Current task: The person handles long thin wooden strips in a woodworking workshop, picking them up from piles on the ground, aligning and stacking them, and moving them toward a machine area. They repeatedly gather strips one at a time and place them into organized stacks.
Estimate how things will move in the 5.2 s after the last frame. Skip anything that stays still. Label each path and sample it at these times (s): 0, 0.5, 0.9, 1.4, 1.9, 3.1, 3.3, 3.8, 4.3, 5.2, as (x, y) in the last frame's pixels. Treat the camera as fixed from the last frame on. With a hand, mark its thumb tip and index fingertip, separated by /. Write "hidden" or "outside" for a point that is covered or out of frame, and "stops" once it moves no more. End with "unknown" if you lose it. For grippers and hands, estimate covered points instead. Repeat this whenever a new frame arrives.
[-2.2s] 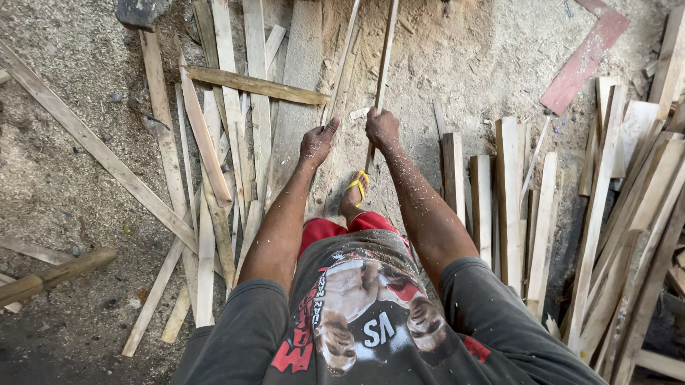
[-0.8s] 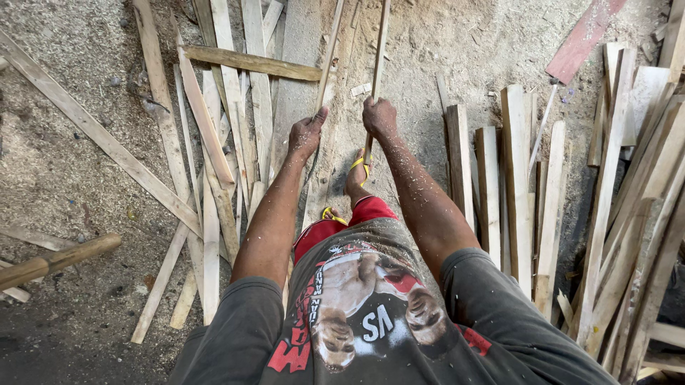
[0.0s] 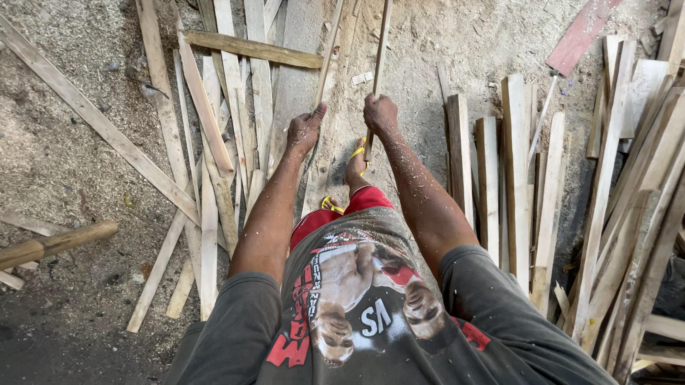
long thin wooden strip with a dark edge: (327, 56) (326, 64) (326, 74) (329, 93) (338, 102) (347, 128) (346, 136) (341, 150) (338, 165) (333, 189)
long yellowish wooden strip with a purple streak: (380, 64) (378, 73) (375, 83) (373, 100) (370, 107) (365, 132) (365, 138) (358, 154) (356, 167) (347, 194)
left hand: (331, 95)/(321, 127) (327, 106)/(320, 135) (327, 114)/(321, 142) (331, 127)/(327, 153) (338, 139)/(334, 166) (350, 170)/(347, 193) (351, 176)/(346, 194) (341, 188)/(339, 208) (337, 202)/(336, 218) (330, 225)/(332, 241)
right hand: (367, 83)/(369, 103) (364, 90)/(372, 107) (360, 99)/(369, 113) (361, 111)/(365, 126) (356, 121)/(365, 132) (352, 148)/(361, 155) (352, 152)/(360, 160) (345, 165)/(355, 171) (342, 179)/(351, 185) (331, 205)/(339, 213)

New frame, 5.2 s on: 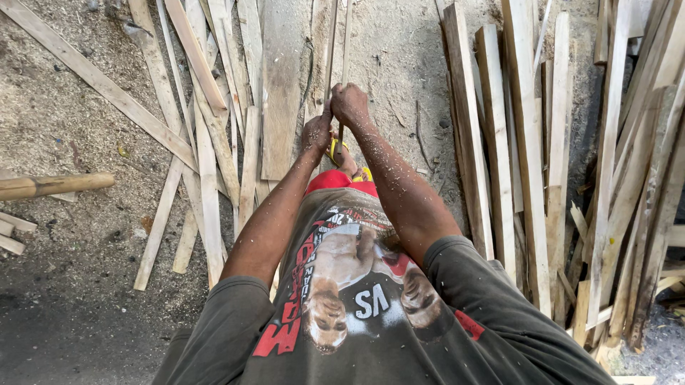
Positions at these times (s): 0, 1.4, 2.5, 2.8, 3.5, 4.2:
long thin wooden strip with a dark edge: (330, 56) (333, 88) (345, 114) (352, 126) (353, 194) (287, 248)
long yellowish wooden strip with a purple streak: (346, 62) (344, 110) (354, 152) (363, 175) (401, 269) (369, 316)
left hand: (330, 96)/(334, 128) (330, 139)/(336, 166) (341, 176)/(348, 183) (353, 201)/(357, 207) (363, 294)/(362, 288) (294, 341)/(270, 343)
right hand: (330, 74)/(339, 92) (333, 125)/(353, 88) (342, 160)/(358, 123) (356, 192)/(369, 157) (400, 302)/(406, 260) (371, 352)/(371, 319)

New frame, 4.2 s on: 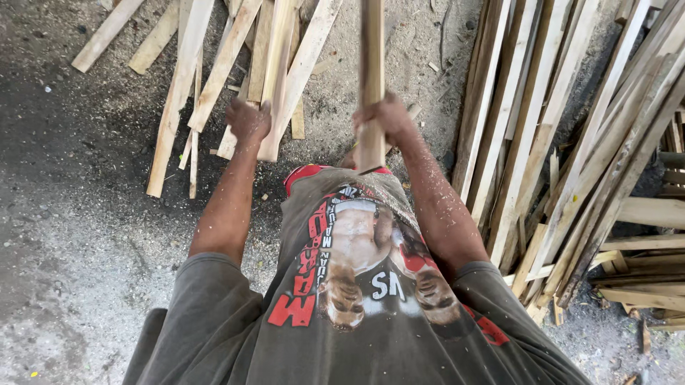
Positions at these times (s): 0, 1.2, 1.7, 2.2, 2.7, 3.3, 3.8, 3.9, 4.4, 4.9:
long thin wooden strip with a dark edge: (277, 70) (282, 17) stops
long yellowish wooden strip with a purple streak: (371, 75) (476, 20) outside outside outside outside outside outside outside outside
left hand: (271, 95)/(240, 94) (505, 44)/(496, 47) outside outside outside outside outside outside outside outside
right hand: (360, 118)/(367, 97) (522, 148)/(541, 107) outside outside outside outside outside outside outside outside

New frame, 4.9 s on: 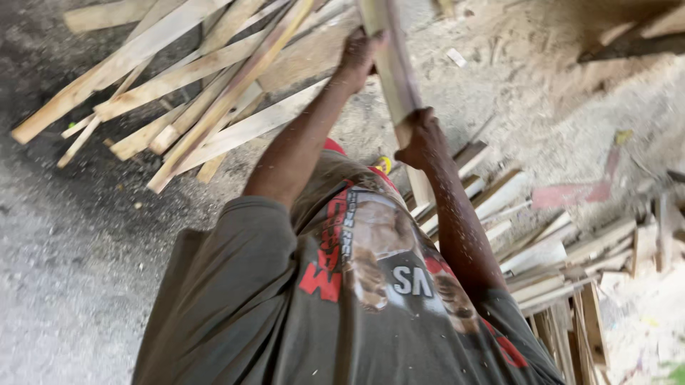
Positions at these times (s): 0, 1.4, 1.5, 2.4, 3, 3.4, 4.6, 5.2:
long yellowish wooden strip with a purple streak: (396, 77) (420, 78) (411, 75) (411, 289) (429, 278) (555, 228) outside outside
right hand: (392, 156)/(422, 113) (429, 172)/(458, 135) (428, 187)/(453, 159) outside/(381, 383) (344, 312)/(350, 325) (483, 243)/(489, 258) outside outside

